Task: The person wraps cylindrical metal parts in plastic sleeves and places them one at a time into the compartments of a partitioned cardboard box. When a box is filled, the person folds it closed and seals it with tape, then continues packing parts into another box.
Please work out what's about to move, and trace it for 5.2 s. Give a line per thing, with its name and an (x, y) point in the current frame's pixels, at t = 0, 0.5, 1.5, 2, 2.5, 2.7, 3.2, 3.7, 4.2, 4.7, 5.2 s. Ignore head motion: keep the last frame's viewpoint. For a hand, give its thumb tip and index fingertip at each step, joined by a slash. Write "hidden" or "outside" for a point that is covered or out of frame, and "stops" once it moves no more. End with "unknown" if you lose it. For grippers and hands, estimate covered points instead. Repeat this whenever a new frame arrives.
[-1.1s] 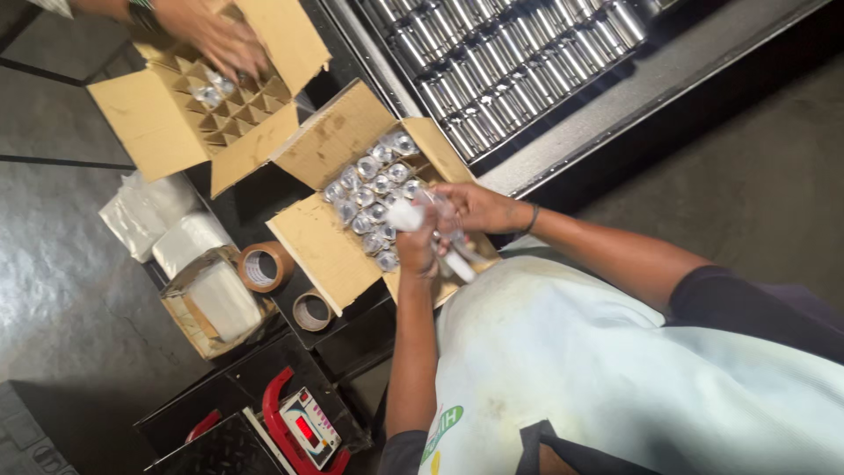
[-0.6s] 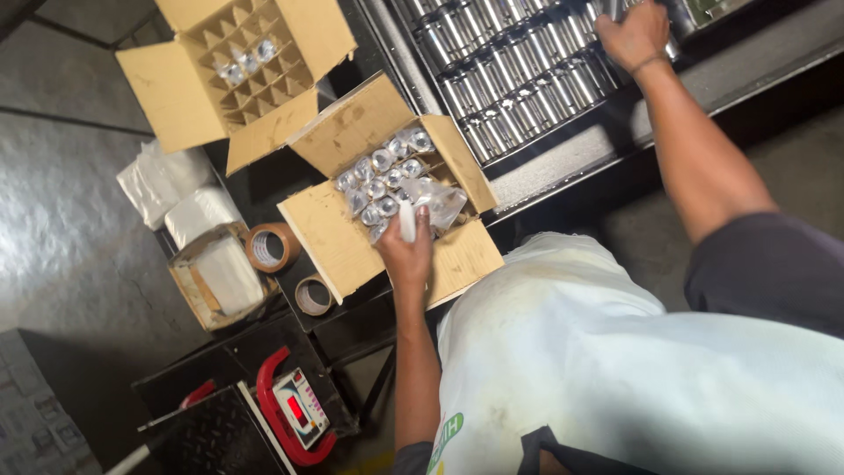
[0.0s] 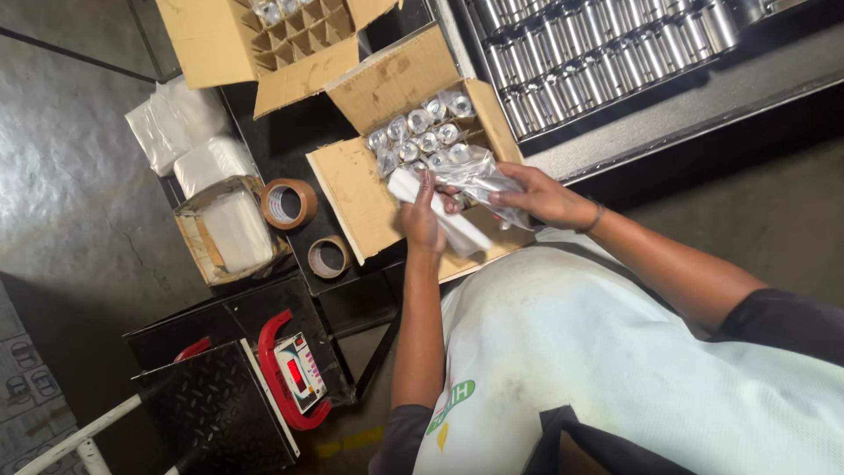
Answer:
bundle of plastic sleeves: (438, 211) (435, 237) (440, 228) (474, 178) (427, 197) (435, 198) (463, 201) (431, 237) (434, 235) (437, 206) (437, 190)
shiny metal cylinder: (491, 189) (472, 195) (467, 197) hidden hidden hidden hidden (461, 204) (461, 204) hidden hidden
shiny metal cylinder: hidden hidden hidden hidden (662, 5) (587, 54) (489, 174) (485, 189) (488, 193) hidden hidden
clear plastic sleeve: (480, 183) (471, 195) (467, 197) hidden hidden hidden hidden (461, 204) (461, 204) hidden hidden
clear plastic sleeve: hidden hidden hidden (500, 177) (458, 178) (462, 170) (442, 176) (485, 189) (488, 193) hidden hidden
left hand: (431, 175)/(438, 181) (432, 203)/(432, 205) (435, 194)/(433, 183) (492, 178)/(483, 183) (446, 183)/(441, 191) (450, 178)/(444, 179) (477, 193)/(478, 185) (419, 200)/(423, 207) (431, 214)/(435, 205) (451, 173)/(449, 170) (457, 184)/(450, 187)
right hand: (494, 192)/(485, 171) (490, 182)/(489, 168) (465, 205)/(472, 180) (501, 193)/(501, 160) (637, 10)/outside (595, 63)/(585, 83) (486, 183)/(477, 158) (499, 188)/(496, 176) (504, 190)/(503, 170) (487, 171)/(491, 165) (664, 74)/(720, 38)

